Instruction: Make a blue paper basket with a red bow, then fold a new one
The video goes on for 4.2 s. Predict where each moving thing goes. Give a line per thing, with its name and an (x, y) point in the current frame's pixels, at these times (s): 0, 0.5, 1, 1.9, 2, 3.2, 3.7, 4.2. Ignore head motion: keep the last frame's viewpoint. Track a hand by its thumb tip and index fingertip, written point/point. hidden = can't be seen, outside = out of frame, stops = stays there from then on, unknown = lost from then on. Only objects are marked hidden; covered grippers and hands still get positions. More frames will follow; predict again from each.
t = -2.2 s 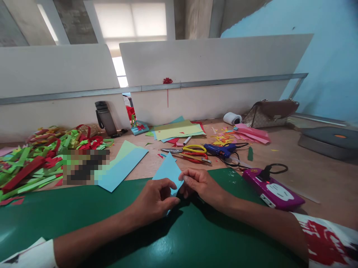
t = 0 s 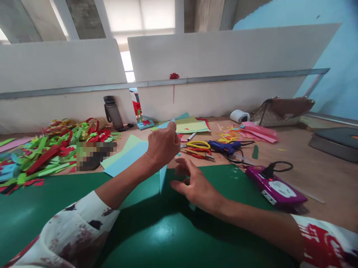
light blue creased paper sheet: (163, 171) (168, 172) (171, 171) (170, 155) (171, 156) (176, 173) (176, 196) (174, 184)
left hand: (171, 135)/(173, 133) (176, 134)/(177, 131) (178, 137)/(180, 134) (170, 171)/(169, 151) (166, 172)/(165, 148) (178, 221)/(188, 210) unknown
right hand: (171, 183)/(174, 162) (172, 182)/(170, 164) (179, 176)/(175, 164) (178, 176)/(176, 160) (180, 175)/(177, 159) (181, 239)/(165, 226) (178, 200)/(174, 205) (191, 174)/(190, 187)

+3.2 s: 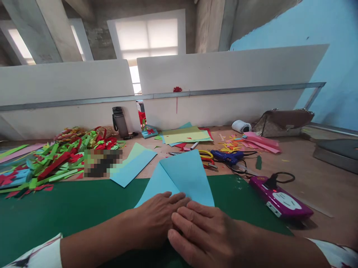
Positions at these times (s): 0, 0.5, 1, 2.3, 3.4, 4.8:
light blue creased paper sheet: (180, 181) (180, 205) (179, 192) (179, 202) (183, 192) (188, 196)
right hand: (186, 245)/(170, 233) (182, 208)/(178, 214) (195, 182)/(194, 196) (218, 205)/(223, 206) (198, 180)/(201, 184) (202, 204)/(199, 196)

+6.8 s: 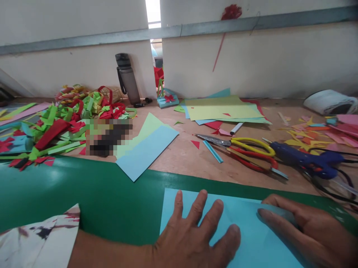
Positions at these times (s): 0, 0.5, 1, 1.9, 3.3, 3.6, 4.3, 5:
light blue creased paper sheet: (238, 222) (236, 220) (237, 223) (237, 224) (234, 236) (229, 230) (233, 235) (236, 241)
left hand: outside/(237, 229) outside/(234, 222) outside/(234, 220) (229, 265)/(234, 218) unknown
right hand: (255, 208)/(259, 222) (254, 203)/(260, 220) (251, 208)/(259, 223) (248, 206)/(255, 225) (280, 235)/(278, 225) (274, 227)/(260, 220) outside/(232, 233) outside/(229, 260)

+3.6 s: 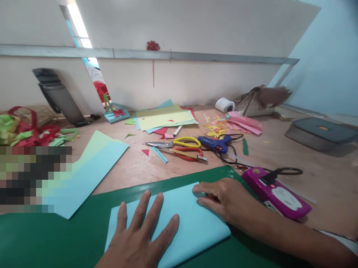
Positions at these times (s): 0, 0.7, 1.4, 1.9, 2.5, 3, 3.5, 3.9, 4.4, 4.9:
light blue creased paper sheet: (173, 217) (170, 220) (172, 224) (173, 227) (170, 237) (169, 237) (170, 238) (173, 237) (171, 230) (158, 209)
left hand: (174, 261)/(179, 220) outside/(180, 221) (174, 254)/(174, 210) outside/(190, 235) outside outside outside outside outside/(174, 263) (143, 255)/(167, 239)
right hand: (200, 198)/(194, 197) outside/(174, 218) outside/(170, 244) outside/(201, 230) (212, 260)/(208, 256) outside/(198, 267) outside (222, 254)/(241, 254) (233, 227)/(253, 242) (175, 224)/(179, 223)

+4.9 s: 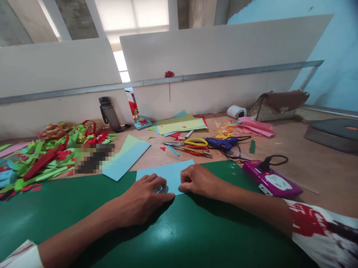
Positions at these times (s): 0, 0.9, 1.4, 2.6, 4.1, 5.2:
left hand: (161, 201)/(176, 198) (154, 203)/(162, 203) (132, 205)/(143, 207) (168, 209)/(176, 197) (149, 205)/(159, 204) (166, 194)/(170, 199)
right hand: (182, 189)/(185, 191) (183, 189)/(188, 190) (182, 187)/(188, 189) (192, 172)/(192, 170) (198, 193)/(204, 192) (193, 158)/(192, 163)

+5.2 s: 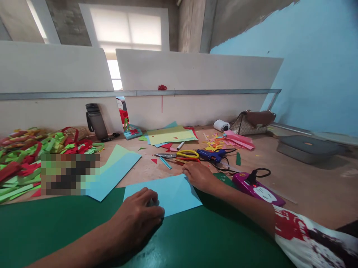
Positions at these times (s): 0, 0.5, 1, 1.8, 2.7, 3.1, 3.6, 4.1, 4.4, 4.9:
light blue creased paper sheet: (165, 195) (164, 195) (165, 195) (154, 182) (163, 201) (164, 196) (163, 193) (163, 196) stops
left hand: (159, 214)/(163, 219) (160, 211)/(164, 216) (159, 214)/(164, 215) (130, 188)/(133, 192) unknown
right hand: (185, 170)/(184, 175) (187, 171)/(185, 175) (188, 175)/(188, 178) (189, 178)/(188, 179) (191, 219)/(196, 230) (183, 201)/(196, 209) (178, 198)/(185, 202) (177, 196)/(187, 202) stops

